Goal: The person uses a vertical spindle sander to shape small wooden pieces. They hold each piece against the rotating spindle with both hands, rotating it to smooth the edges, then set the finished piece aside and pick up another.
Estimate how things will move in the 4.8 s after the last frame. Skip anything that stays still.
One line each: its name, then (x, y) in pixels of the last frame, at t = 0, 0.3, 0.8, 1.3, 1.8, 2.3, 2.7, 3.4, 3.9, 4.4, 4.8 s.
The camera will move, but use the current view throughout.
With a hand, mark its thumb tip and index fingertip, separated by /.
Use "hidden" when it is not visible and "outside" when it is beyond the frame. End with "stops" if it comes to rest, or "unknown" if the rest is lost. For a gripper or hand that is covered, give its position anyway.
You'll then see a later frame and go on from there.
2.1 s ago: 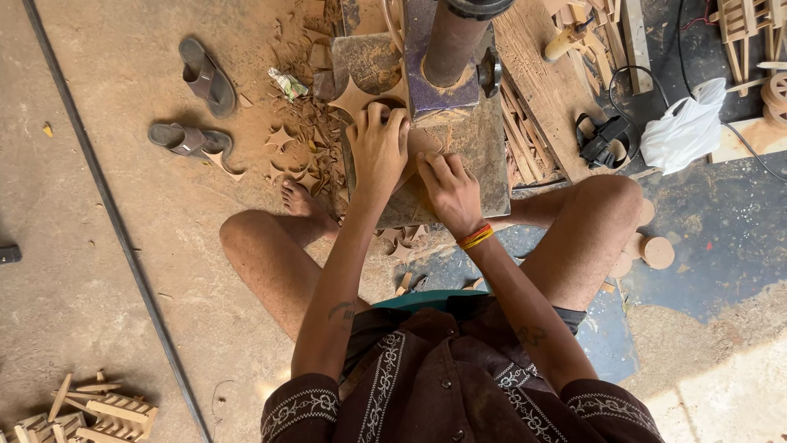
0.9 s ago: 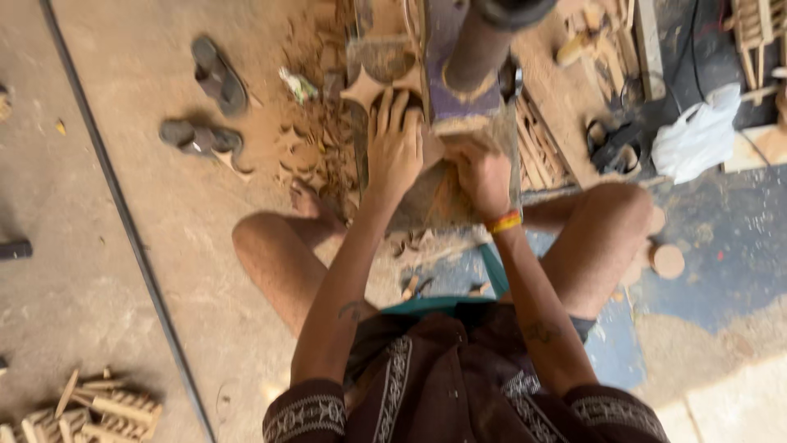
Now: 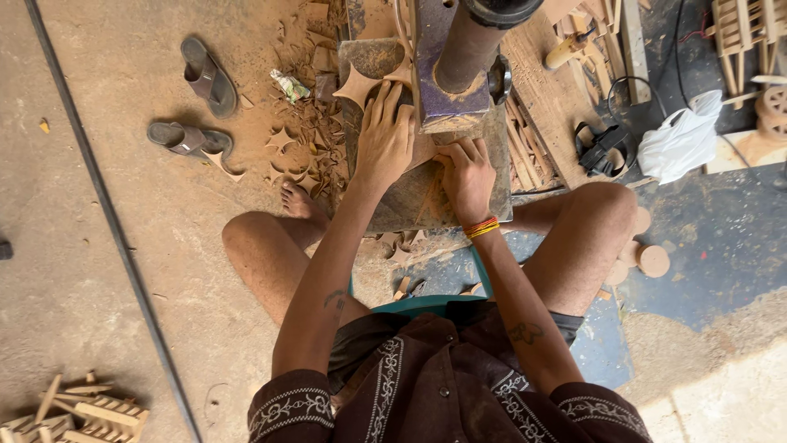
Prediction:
star-shaped wooden offcut: (403, 73) (403, 73) (403, 73) (403, 73) (397, 69) (377, 55) (383, 61) stops
right hand: (444, 145)/(444, 146) (439, 150)/(443, 147) (441, 154)/(440, 154) (438, 156)/(436, 155) (434, 157)/(434, 154) (436, 158)/(433, 154) (432, 156)/(431, 155) (435, 155)/(433, 153) (441, 153)/(438, 151) stops

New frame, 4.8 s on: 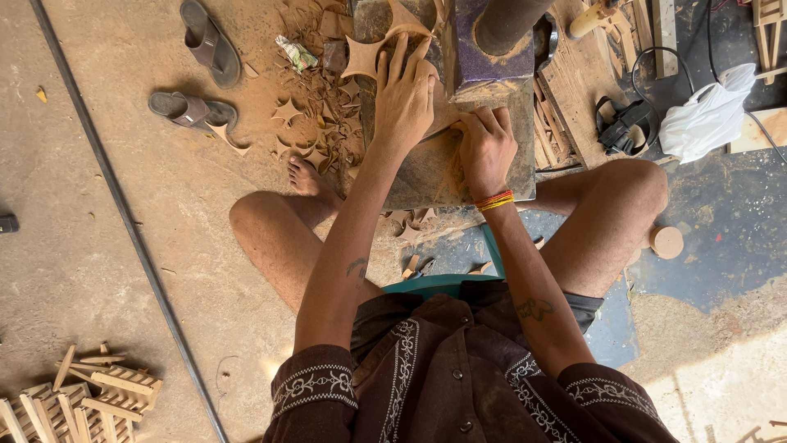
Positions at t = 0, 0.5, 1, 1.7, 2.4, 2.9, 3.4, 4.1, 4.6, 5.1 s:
left hand: (428, 79)/(427, 77) (428, 97)/(433, 84) (434, 140)/(439, 98) (438, 138)/(442, 100) (438, 136)/(441, 100) (438, 136)/(441, 98) (440, 136)/(442, 98) (439, 136)/(441, 98) (438, 133)/(442, 90) (435, 138)/(444, 92)

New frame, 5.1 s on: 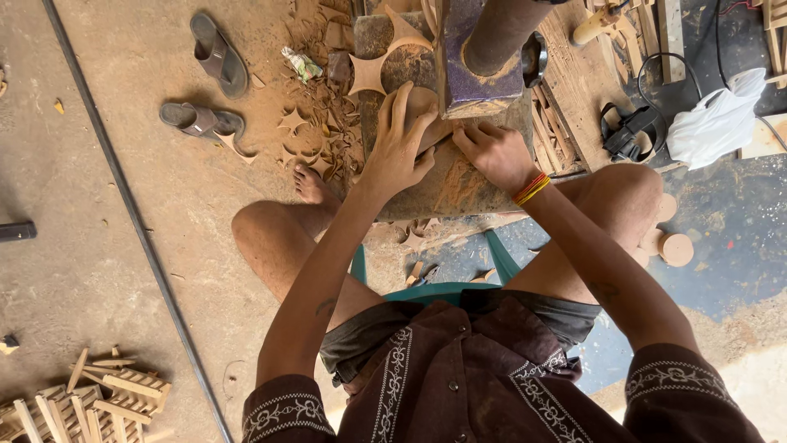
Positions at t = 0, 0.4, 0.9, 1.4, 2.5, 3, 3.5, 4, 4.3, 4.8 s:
left hand: (429, 153)/(436, 108) (433, 150)/(436, 107) (436, 147)/(438, 104) (439, 142)/(436, 104) (441, 139)/(435, 103) (441, 137)/(435, 99) (440, 137)/(434, 99) (434, 144)/(430, 100) (433, 143)/(428, 97) (428, 147)/(417, 100)

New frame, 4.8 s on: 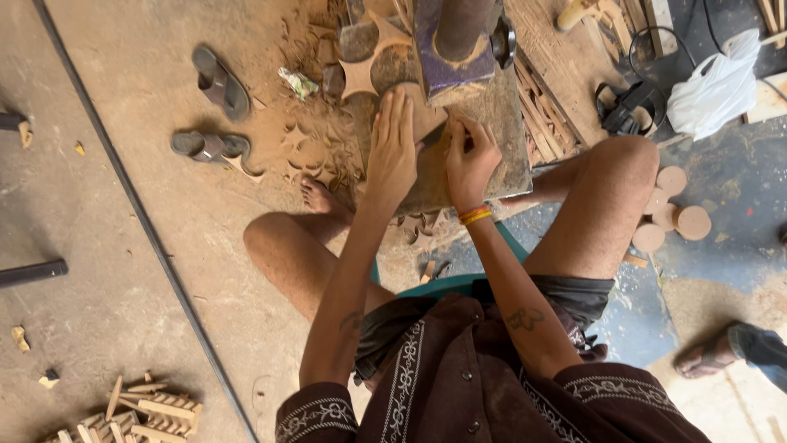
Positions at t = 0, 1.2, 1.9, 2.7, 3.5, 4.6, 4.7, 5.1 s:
rounded wooden piece with pointed tail: (417, 114) (407, 111) (404, 104) (405, 106) (407, 109) (483, 213) (493, 211) (502, 223)
left hand: (421, 141)/(405, 97) (412, 144)/(406, 105) (405, 141)/(405, 98) (399, 139)/(403, 102) (407, 142)/(403, 102) (505, 231)/(478, 179) (511, 231)/(485, 178) (515, 229)/(489, 189)
right hand: (456, 122)/(458, 116) (438, 139)/(434, 128) (433, 140)/(425, 122) (429, 150)/(423, 126) (433, 138)/(435, 119) (494, 210)/(501, 193) (503, 209)/(511, 190) (514, 222)/(522, 198)

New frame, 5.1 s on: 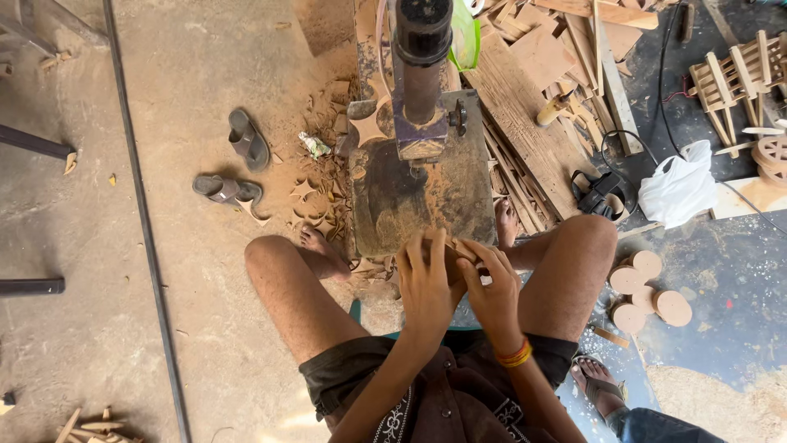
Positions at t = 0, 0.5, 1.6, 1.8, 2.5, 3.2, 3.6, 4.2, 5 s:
rounded wooden piece with pointed tail: (453, 260) (441, 266) (453, 262) (444, 265) (422, 268) (551, 183) (566, 182) (626, 172) (597, 275)
left hand: (466, 269)/(441, 228) (454, 283)/(442, 246) (467, 278)/(453, 236) (446, 268)/(429, 231) (410, 262)/(407, 239) (411, 269)/(421, 262) (491, 429)/(500, 420) unknown
right hand: (461, 258)/(469, 239) (449, 272)/(455, 256) (463, 261)/(470, 242) (471, 260)/(472, 246) (511, 235)/(504, 234) (572, 201)/(567, 216) (584, 183)/(592, 176) (640, 176)/(637, 179) (596, 267)/(588, 267)

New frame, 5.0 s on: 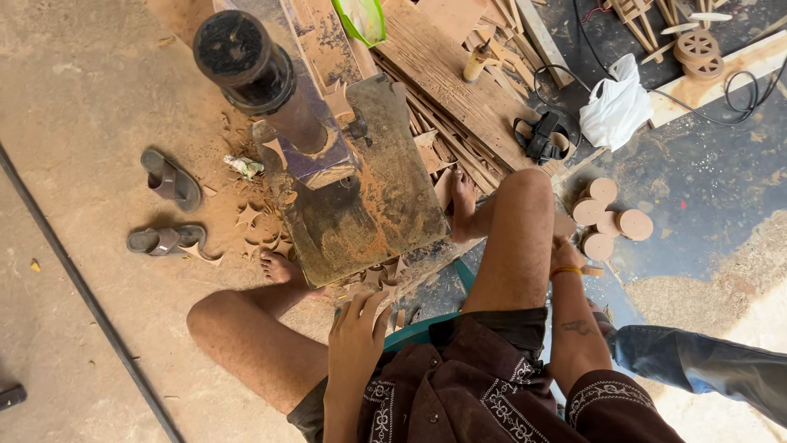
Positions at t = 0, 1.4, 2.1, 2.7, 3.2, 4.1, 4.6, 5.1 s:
rounded wooden piece with pointed tail: (562, 226) (694, 157) (647, 210) stops
star-shaped wooden offcut: (277, 149) (314, 211) (348, 231) (357, 235) (350, 207) (347, 185) stops
star-shaped wooden offcut: (338, 105) (300, 171) (287, 182) (276, 191) stops
left hand: (387, 311)/(382, 295) (328, 222)/(301, 201) (309, 204)/(306, 202) (370, 250)/(344, 225) (349, 224)/(331, 202) (349, 203)/(335, 180) stops
right hand: (559, 219)/(551, 220) (694, 156)/(704, 159) (344, 241)/(354, 215) (373, 230)/(370, 223) (362, 203)/(364, 183) (360, 194)/(367, 188) (366, 196)/(363, 176) (369, 194)/(358, 170)

